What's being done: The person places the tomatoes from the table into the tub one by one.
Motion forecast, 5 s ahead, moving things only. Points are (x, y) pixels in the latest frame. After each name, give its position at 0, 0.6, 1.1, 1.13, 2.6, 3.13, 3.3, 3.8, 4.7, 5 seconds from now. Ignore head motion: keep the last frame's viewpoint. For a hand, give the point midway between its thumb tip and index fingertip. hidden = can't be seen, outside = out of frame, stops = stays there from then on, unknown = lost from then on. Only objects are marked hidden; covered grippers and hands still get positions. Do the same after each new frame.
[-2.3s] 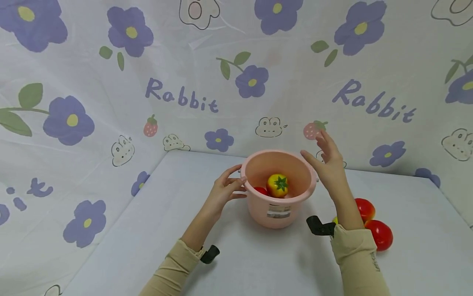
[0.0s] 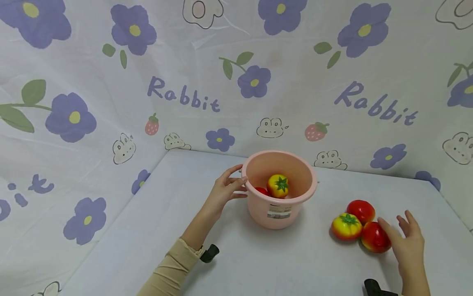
red and yellow tomato: (375, 237) (375, 236) (376, 236) (376, 236) (358, 188) (342, 172) (336, 168) (318, 156) (284, 146) (274, 143)
right hand: (386, 206) (379, 206) (377, 206) (377, 206) (359, 163) (343, 148) (337, 144) (317, 133) unknown

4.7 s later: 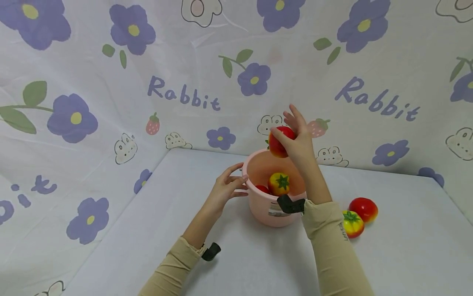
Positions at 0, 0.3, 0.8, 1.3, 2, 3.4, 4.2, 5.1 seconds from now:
red and yellow tomato: (286, 143) (274, 140) (262, 145) (270, 191) stops

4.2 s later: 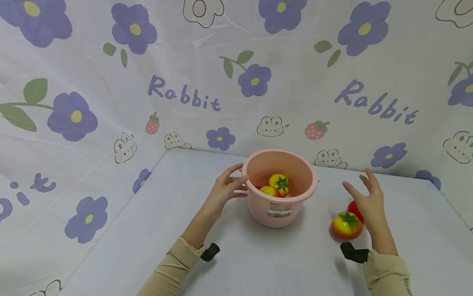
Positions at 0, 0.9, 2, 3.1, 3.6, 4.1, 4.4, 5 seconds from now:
red and yellow tomato: (356, 210) (364, 211) (365, 192) (336, 156) (315, 145) (298, 139) (288, 138) (271, 138)
right hand: (350, 172) (361, 193) (362, 174) (334, 140) (313, 130) (297, 125) (287, 123) (271, 123)

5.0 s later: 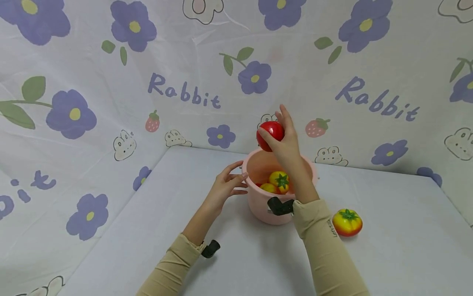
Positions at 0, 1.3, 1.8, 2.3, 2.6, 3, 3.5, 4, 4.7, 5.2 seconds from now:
red and yellow tomato: (271, 136) (293, 184) stops
yellow-topped tomato with green stem: (347, 223) (347, 223) (347, 223) (347, 223) (347, 223) (347, 223) (347, 223) (342, 221) (344, 221) (348, 211)
right hand: (271, 121) (276, 128) (288, 134) (309, 144) (322, 152) (339, 165) (353, 184) (345, 195) (347, 196) (353, 187)

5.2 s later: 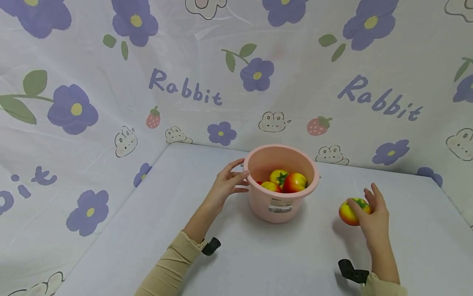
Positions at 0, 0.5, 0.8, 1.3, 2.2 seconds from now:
yellow-topped tomato with green stem: (355, 211) (354, 194) (349, 183) (339, 167) hidden
right hand: (355, 186) (354, 170) (348, 157) (339, 144) unknown

